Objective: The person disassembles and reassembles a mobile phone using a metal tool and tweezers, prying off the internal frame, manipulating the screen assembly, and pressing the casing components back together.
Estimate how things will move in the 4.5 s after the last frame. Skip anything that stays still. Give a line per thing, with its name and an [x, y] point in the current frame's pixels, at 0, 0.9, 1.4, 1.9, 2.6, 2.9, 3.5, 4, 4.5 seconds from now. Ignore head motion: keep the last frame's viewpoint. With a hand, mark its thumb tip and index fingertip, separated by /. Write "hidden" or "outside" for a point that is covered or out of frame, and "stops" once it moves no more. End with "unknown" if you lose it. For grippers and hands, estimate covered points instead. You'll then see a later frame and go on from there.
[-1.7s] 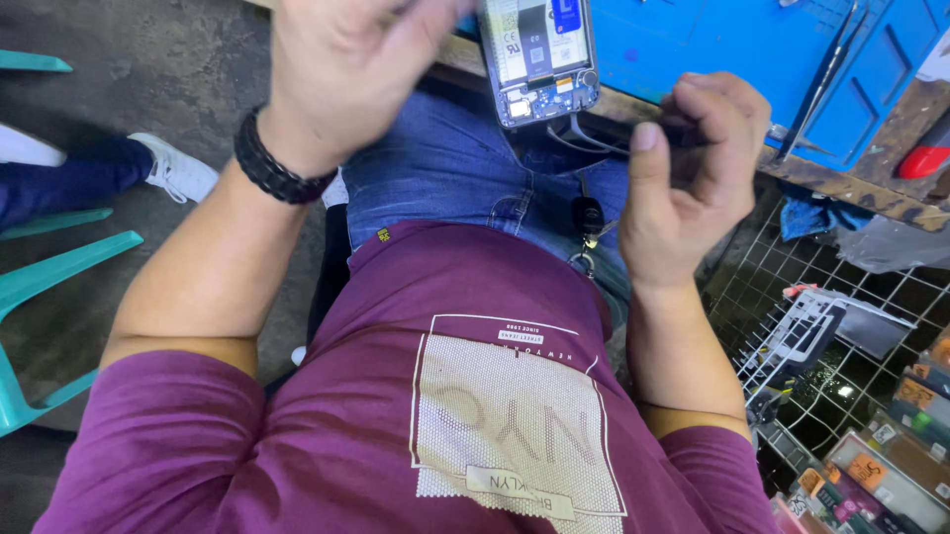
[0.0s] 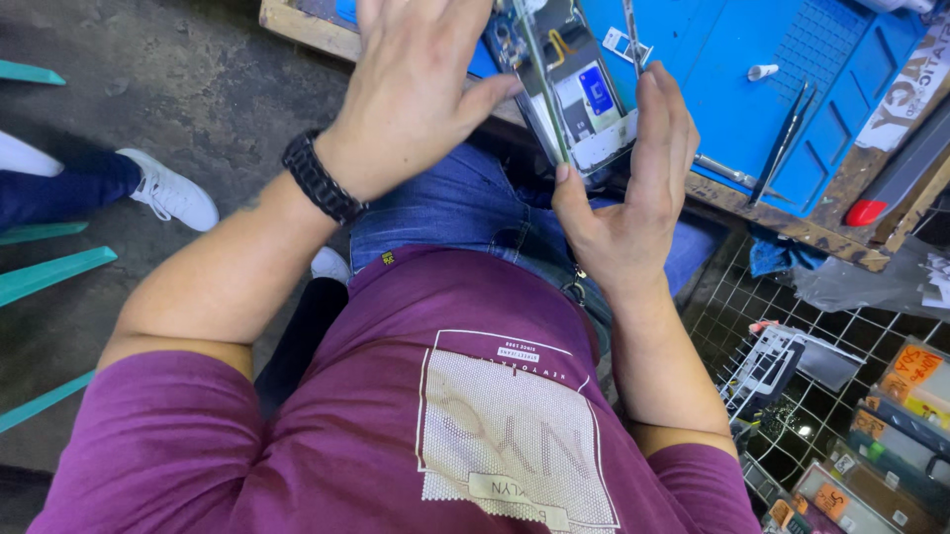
black phone screen assembly with battery: [572, 89] [580, 113] [573, 91] [572, 91] [572, 91] [572, 87] [577, 82] [578, 85] [575, 92]
light green phone housing frame: [572, 74] [571, 93] [565, 76] [562, 80] [560, 80] [559, 79] [572, 73] [570, 72] [565, 79]
left hand: [506, 91]/outside [502, 71]/[484, 29] [508, 82]/[509, 24] [509, 92]/[504, 48] [505, 95]/[500, 51] [505, 102]/[499, 63] [511, 133]/[526, 102] [516, 136]/[522, 103] [498, 126]/[522, 94]
right hand: [571, 167]/[653, 88] [594, 195]/[631, 122] [582, 124]/[578, 96] [575, 143]/[568, 119] [584, 152]/[560, 120] [579, 156]/[563, 126] [584, 159]/[564, 123] [584, 161]/[562, 108] [583, 158]/[559, 108]

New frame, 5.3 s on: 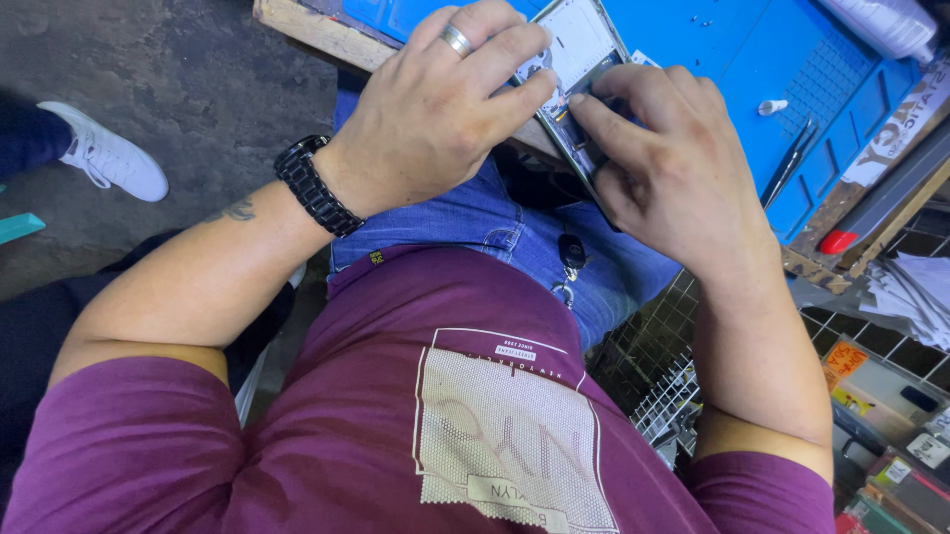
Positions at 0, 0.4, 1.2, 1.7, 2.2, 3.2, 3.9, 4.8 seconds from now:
black phone screen assembly with battery: [588, 86] [587, 87] [589, 108] [647, 72] [707, 56] [736, 47] [629, 70] [693, 168]
light green phone housing frame: [582, 71] [581, 72] [582, 86] [662, 46] [733, 31] outside [642, 12] [700, 152]
left hand: [509, 111]/[536, 81] [509, 110]/[536, 81] [499, 171]/[508, 143] [645, 125]/outside [670, 127]/outside [695, 121]/[789, 32] [593, 58]/outside [668, 183]/[686, 139]
right hand: [605, 165]/[579, 106] [614, 162]/[572, 105] [577, 175]/[614, 67] [622, 176]/[689, 47] [631, 187]/[736, 61] [791, 70]/[823, 11] [668, 117]/[697, 75] [729, 188]/[731, 135]

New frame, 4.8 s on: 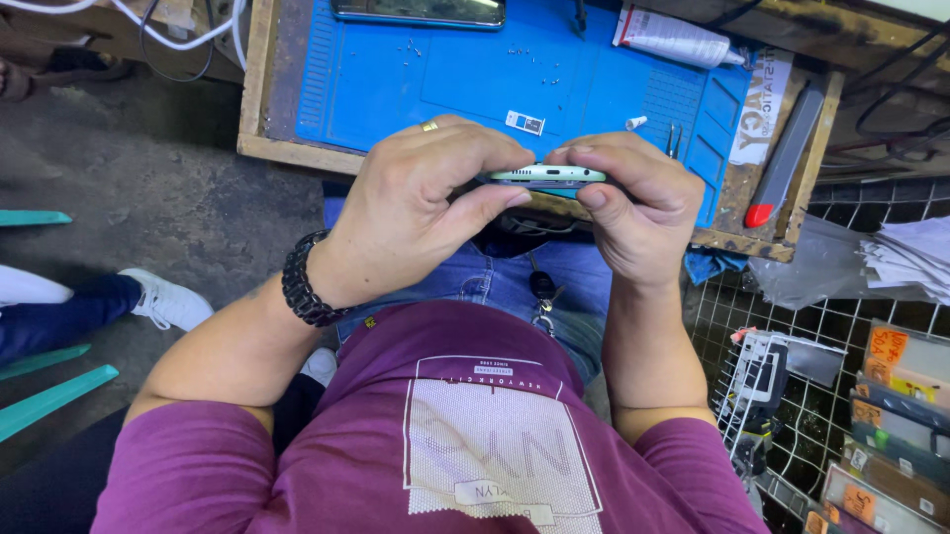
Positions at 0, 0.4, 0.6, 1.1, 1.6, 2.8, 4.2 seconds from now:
black phone screen assembly with battery: [546, 185] [542, 208] [544, 213] [508, 197] hidden [449, 171] [520, 161]
light green phone housing frame: [546, 174] [545, 191] [543, 195] [500, 179] [476, 162] [444, 156] [520, 152]
left hand: [524, 200]/[521, 168] [520, 209]/[511, 183] [519, 214]/[507, 187] [480, 201]/[475, 166] [471, 178]/[463, 159] [421, 172]/[411, 137] [460, 157]/[461, 138]
right hand: [582, 193]/[577, 157] [563, 218]/[567, 173] [563, 211]/[568, 180] [550, 186]/[546, 160] [484, 172]/[483, 145] [488, 163]/[481, 136] [580, 178]/[589, 151]

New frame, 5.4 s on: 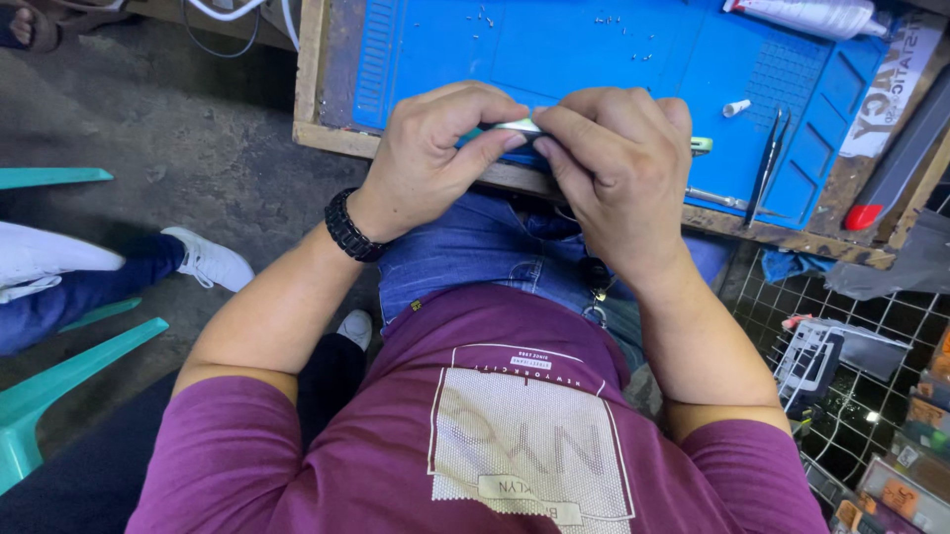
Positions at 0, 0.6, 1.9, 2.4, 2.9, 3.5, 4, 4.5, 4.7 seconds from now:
black phone screen assembly with battery: [522, 142] [545, 138] [669, 115] [682, 112] [676, 113] [637, 56] [579, 47] [573, 57] [573, 54]
light green phone housing frame: [528, 128] [551, 106] [702, 67] [728, 67] [725, 87] [663, 1] [593, 30] [590, 38] [588, 38]
left hand: [514, 137]/[519, 113] [519, 139]/[513, 76] [671, 160]/outside [682, 153]/outside [638, 146]/[710, 24] [615, 123]/outside outside outside outside
right hand: [547, 145]/[546, 125] [590, 130]/[599, 116] [726, 139]/[750, 88] [764, 136]/[772, 82] [740, 154]/[733, 46] [716, 148]/[775, 59] [643, 145]/[666, 107] [637, 137]/[651, 89] [632, 141]/[642, 90]

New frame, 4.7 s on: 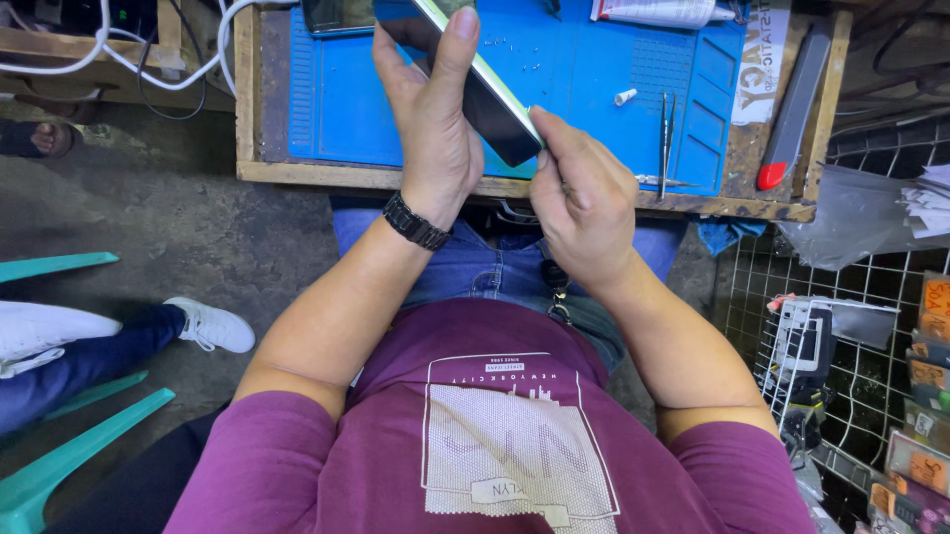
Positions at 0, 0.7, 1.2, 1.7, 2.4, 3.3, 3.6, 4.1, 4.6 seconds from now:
black phone screen assembly with battery: [478, 89] [471, 88] [467, 87] [460, 80] [461, 83] [456, 81] [461, 83] [454, 67] [478, 90]
light green phone housing frame: [487, 74] [486, 73] [481, 76] [481, 73] [478, 67] [484, 79] [485, 85] [492, 57] [493, 49]
left hand: [463, 26]/outside [472, 25]/outside [478, 30]/[424, 1] [482, 38]/outside [417, 32]/outside [479, 40]/outside [475, 25]/outside [515, 71]/outside [532, 125]/[422, 8]
right hand: [544, 153]/[537, 109] [542, 154]/[527, 99] [534, 169]/[515, 109] [534, 158]/[516, 106] [527, 152]/[492, 86] [499, 134]/[474, 62] [506, 150]/[479, 66] [530, 176]/[515, 106] [543, 103]/[533, 62]

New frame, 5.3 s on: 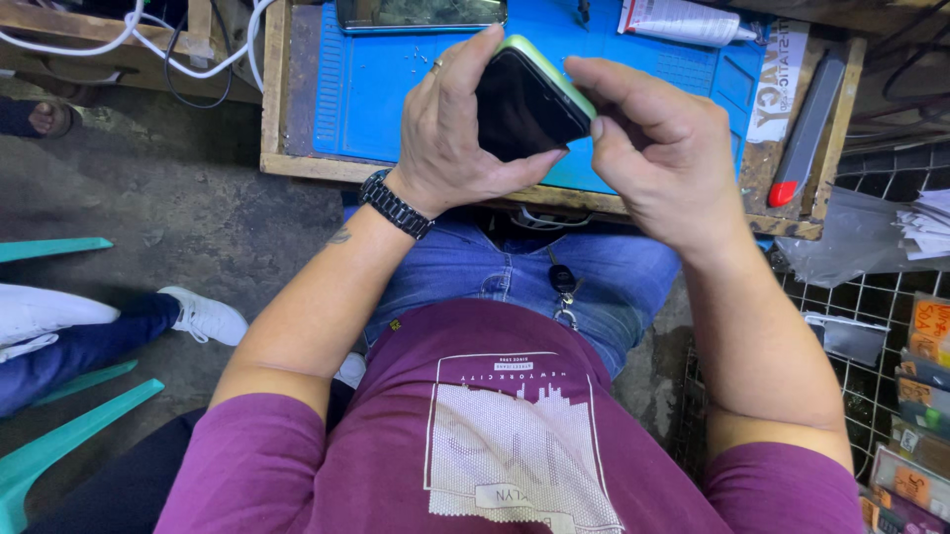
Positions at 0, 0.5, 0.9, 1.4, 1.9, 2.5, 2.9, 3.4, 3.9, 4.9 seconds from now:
black phone screen assembly with battery: [525, 110] [548, 140] [499, 80] [468, 81] [462, 79] [467, 83] [464, 81] [463, 92] stops
light green phone housing frame: [549, 71] [555, 104] [511, 63] [473, 64] [471, 61] [495, 69] [522, 59] [528, 72] [520, 79] [505, 82]
left hand: [558, 149]/[492, 37] [520, 169]/[548, 74] [502, 102]/[415, 32] [506, 76]/[380, 6] [506, 102]/outside [481, 122]/outside [485, 122]/outside [490, 135]/[423, 18] [492, 142]/[421, 16] [486, 161]/[426, 24]
right hand: [597, 124]/[580, 74] [606, 131]/[588, 96] [588, 143]/[586, 109] [542, 147]/[537, 103] [553, 152]/[542, 106] [521, 176]/[519, 108] [574, 139]/[552, 85] [596, 129]/[559, 87] [572, 161]/[551, 97] [532, 200]/[538, 107]

